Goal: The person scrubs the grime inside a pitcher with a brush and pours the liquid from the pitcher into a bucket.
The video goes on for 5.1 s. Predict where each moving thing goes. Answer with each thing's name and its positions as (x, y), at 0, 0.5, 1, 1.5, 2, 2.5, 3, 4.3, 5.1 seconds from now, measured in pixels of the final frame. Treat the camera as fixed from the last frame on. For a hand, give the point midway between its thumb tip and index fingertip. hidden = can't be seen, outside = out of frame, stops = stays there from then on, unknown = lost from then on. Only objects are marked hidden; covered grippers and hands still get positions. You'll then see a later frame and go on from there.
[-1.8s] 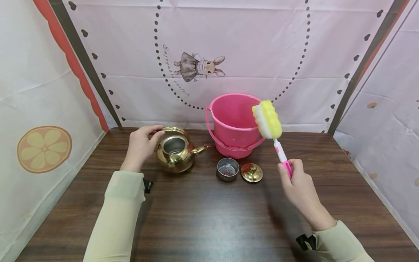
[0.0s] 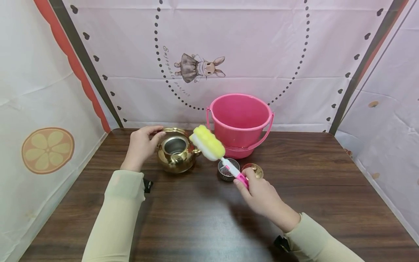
yellow sponge brush with pink and white handle: (220, 156) (207, 163) (204, 161) (199, 157) (192, 150) (184, 147) (178, 146) (177, 148) (174, 150)
right hand: (229, 179) (219, 182) (218, 181) (217, 172) (214, 159) (203, 149) (190, 149) (189, 150) (184, 150)

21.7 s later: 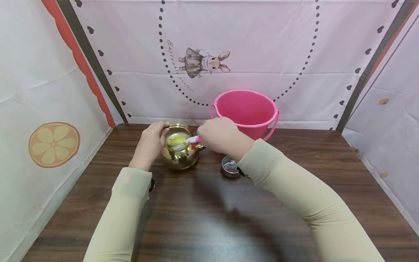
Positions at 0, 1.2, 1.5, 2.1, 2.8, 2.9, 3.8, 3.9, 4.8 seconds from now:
yellow sponge brush with pink and white handle: (184, 141) (184, 140) (185, 141) (186, 141) (190, 145) (191, 145) (195, 147) (195, 148) (198, 149)
right hand: (197, 140) (197, 137) (197, 139) (204, 140) (210, 153) (210, 154) (210, 160) (211, 161) (214, 163)

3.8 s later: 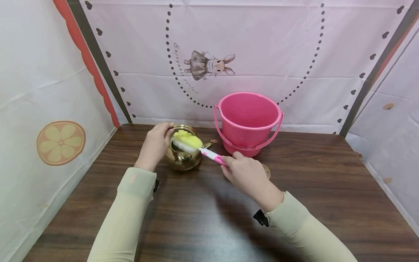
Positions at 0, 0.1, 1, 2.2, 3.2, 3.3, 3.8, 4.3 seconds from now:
yellow sponge brush with pink and white handle: (199, 148) (199, 149) (202, 150) (208, 156) (217, 159) (219, 158) (230, 155) (242, 153)
right hand: (214, 162) (215, 163) (217, 165) (223, 171) (235, 178) (236, 178) (248, 176) (256, 175)

